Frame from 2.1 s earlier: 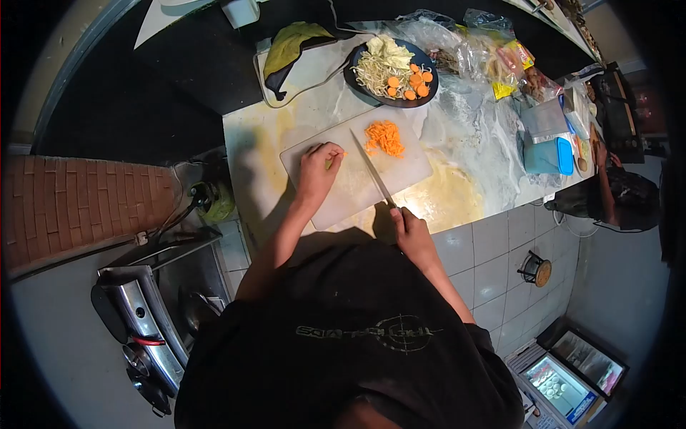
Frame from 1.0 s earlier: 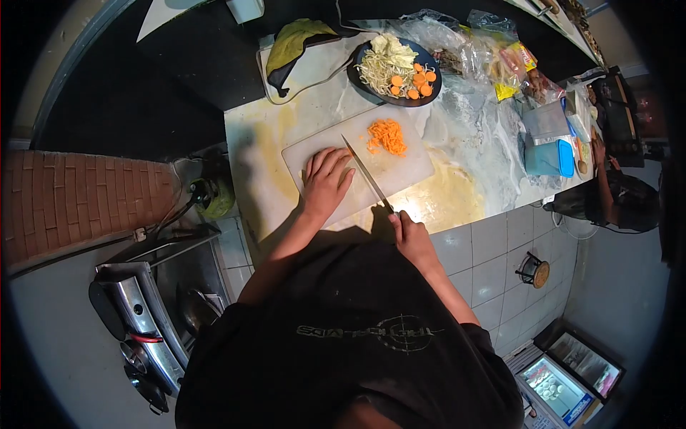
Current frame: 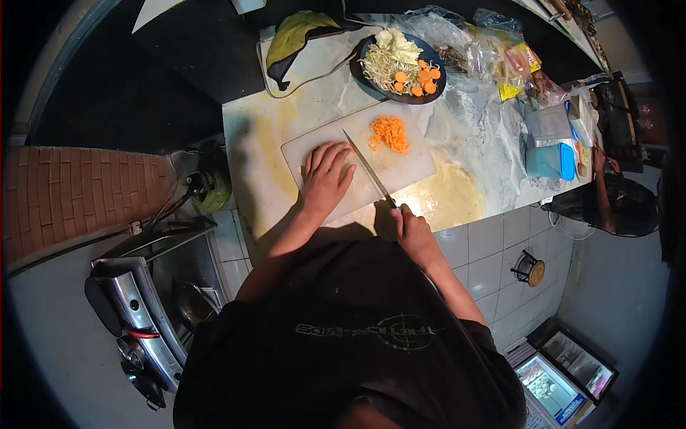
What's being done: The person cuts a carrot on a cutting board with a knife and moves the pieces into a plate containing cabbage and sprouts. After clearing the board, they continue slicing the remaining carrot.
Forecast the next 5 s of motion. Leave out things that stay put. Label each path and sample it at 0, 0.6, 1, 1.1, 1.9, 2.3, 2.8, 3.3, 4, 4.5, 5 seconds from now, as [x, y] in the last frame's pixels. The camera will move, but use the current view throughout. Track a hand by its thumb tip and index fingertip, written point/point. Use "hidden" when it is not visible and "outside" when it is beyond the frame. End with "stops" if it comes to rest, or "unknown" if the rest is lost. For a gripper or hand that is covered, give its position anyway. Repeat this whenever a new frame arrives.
kitchen knife: [372, 174] [374, 177] [376, 180] [375, 180] [374, 188] [391, 174] [376, 188] [377, 184] [381, 180] [367, 186] [373, 186]
left hand: [352, 165]/[350, 149] [351, 167]/[353, 152] [349, 166]/[350, 150] [350, 167]/[350, 150] [346, 167]/[349, 153] [362, 152]/[365, 132] [350, 174]/[352, 159] [339, 164]/[337, 151] [342, 153]/[340, 150] [341, 162]/[339, 156] [345, 157]/[341, 150]
right hand: [393, 209]/[401, 214] [394, 205]/[396, 212] [396, 207]/[398, 229] [395, 206]/[398, 227] [395, 212]/[395, 236] [413, 208]/[413, 233] [394, 222]/[397, 232] [395, 220]/[399, 228] [399, 216]/[401, 226] [387, 219]/[390, 228] [392, 220]/[397, 234]

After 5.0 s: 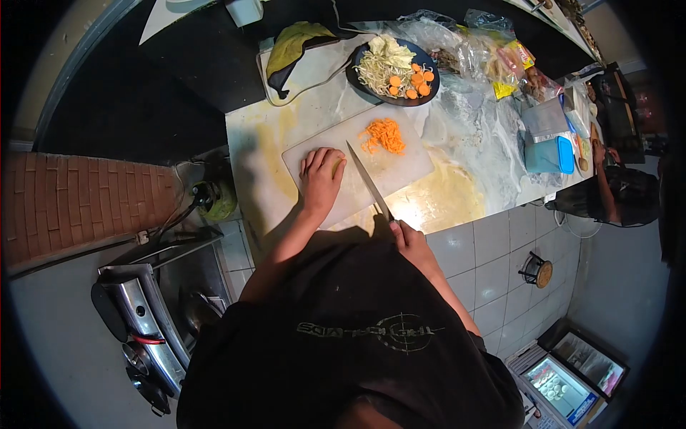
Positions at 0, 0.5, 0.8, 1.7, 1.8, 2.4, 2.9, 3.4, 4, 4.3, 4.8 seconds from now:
left hand: [344, 161]/[340, 154] [344, 160]/[338, 153] [343, 159]/[338, 153] [341, 160]/[336, 157] [340, 162]/[336, 158] [345, 167]/[340, 154] [348, 173]/[345, 161] [353, 180]/[350, 160] stops

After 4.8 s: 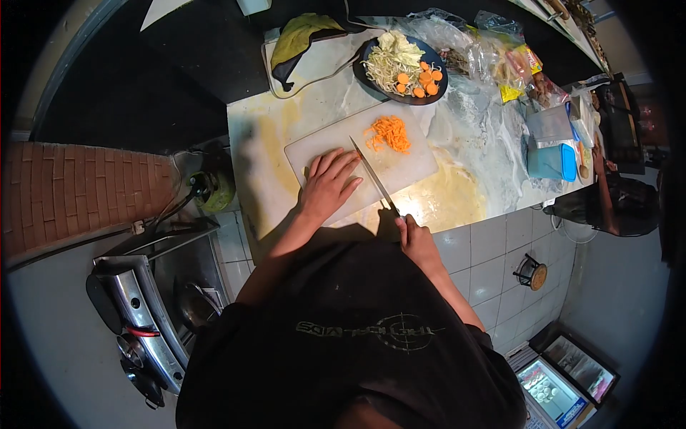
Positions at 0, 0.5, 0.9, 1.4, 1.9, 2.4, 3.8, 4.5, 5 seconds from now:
kitchen knife: [376, 181] [376, 181] [387, 177] [390, 178] [362, 193] [366, 192] [367, 189] stops
small carrot piece: [358, 154] [358, 154] [354, 158] [343, 168] hidden hidden [345, 173] stops
left hand: [358, 178]/[357, 156] [357, 177]/[358, 156] [360, 176]/[360, 154] [343, 354]/[350, 359] outside outside [338, 178]/[343, 169] [348, 185]/[347, 168] [350, 188]/[349, 167]
right hand: [396, 218]/[405, 223] [395, 216]/[405, 221] [405, 212]/[408, 221] [406, 214]/[413, 220] [387, 229]/[393, 232] [392, 227]/[396, 234] [389, 223]/[397, 236] [386, 217]/[392, 225] [386, 220]/[394, 226]

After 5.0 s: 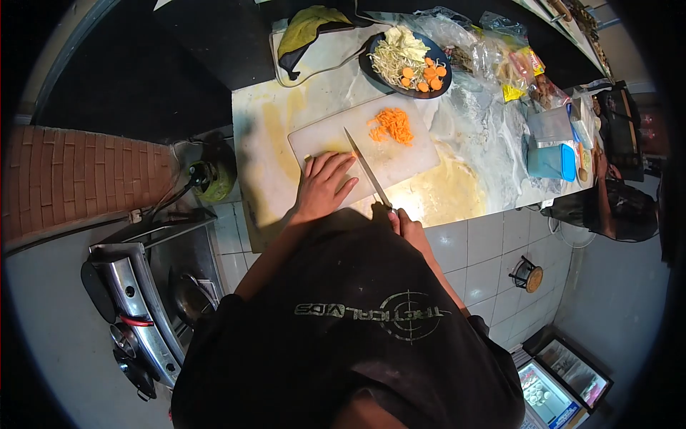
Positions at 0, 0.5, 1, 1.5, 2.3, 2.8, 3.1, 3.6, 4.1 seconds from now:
kitchen knife: [371, 175] [370, 177] [366, 176] [369, 176] [411, 166] [443, 172] [433, 161] [390, 168] [390, 166]
white cutting board: [363, 153] [363, 153] [363, 153] [363, 153] [385, 147] stops
round carrot slice: [405, 82] [405, 82] [405, 82] [405, 82] [405, 82] [406, 81] [408, 81] [354, 103] [364, 136]
left hand: [353, 177]/[352, 156] [354, 178]/[353, 156] [353, 177]/[351, 155] [342, 166]/[332, 149] [361, 142]/[361, 123] [408, 84]/[403, 77] [409, 81]/[409, 77] [353, 104]/[354, 96] [359, 139]/[359, 127]
right hand: [388, 210]/[395, 217] [388, 212]/[397, 217] [387, 210]/[399, 214] [395, 213]/[400, 219] [420, 210]/[420, 219] [441, 214]/[437, 224] [437, 205]/[434, 215] [411, 205]/[409, 216] [407, 204]/[407, 216]

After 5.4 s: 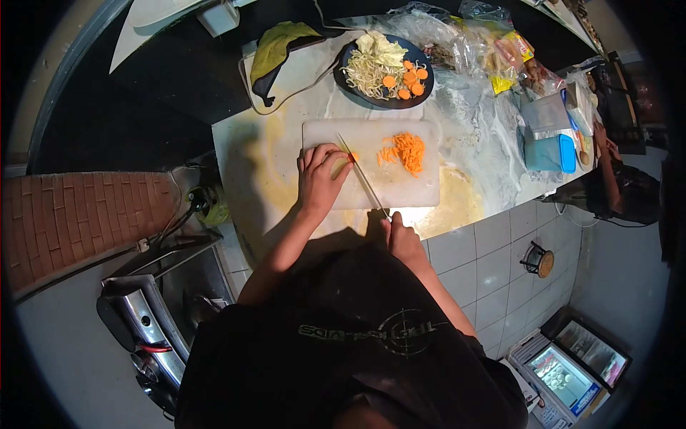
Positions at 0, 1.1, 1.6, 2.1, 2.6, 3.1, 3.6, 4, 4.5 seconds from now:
round carrot slice: [353, 157] [356, 174] stops
left hand: [349, 165]/[344, 155] [356, 180]/[352, 168] [361, 176]/[354, 165] stops
right hand: [382, 219]/[394, 222] [389, 212]/[395, 221] [392, 227]/[396, 234] [391, 230]/[398, 236] [388, 230]/[396, 237] [385, 226]/[395, 228] [394, 227]/[400, 233] stops

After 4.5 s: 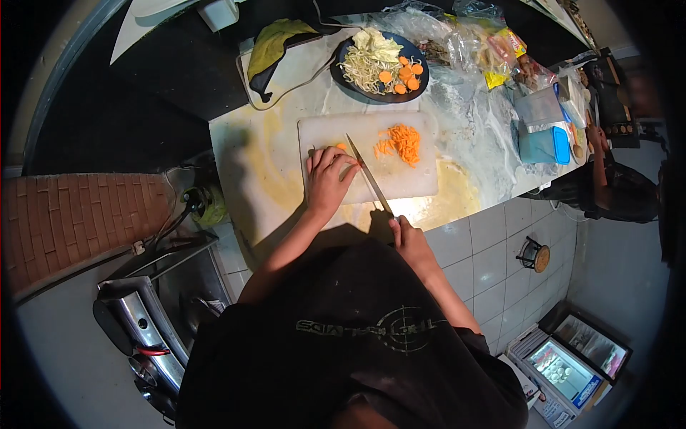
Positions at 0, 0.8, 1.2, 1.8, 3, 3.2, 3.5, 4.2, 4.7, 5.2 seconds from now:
kitchen knife: [373, 181] [372, 182] [377, 182] [384, 180] [378, 184] [379, 184] [378, 184] [376, 183] [380, 180] [388, 181]
left hand: [357, 166]/[352, 161] [353, 164]/[348, 159] [356, 155]/[357, 150] [351, 163]/[347, 159] [360, 178]/[360, 161] [362, 179]/[360, 160] [362, 180]/[361, 159] [364, 181]/[362, 160] [366, 181]/[363, 159] [352, 176]/[349, 161]

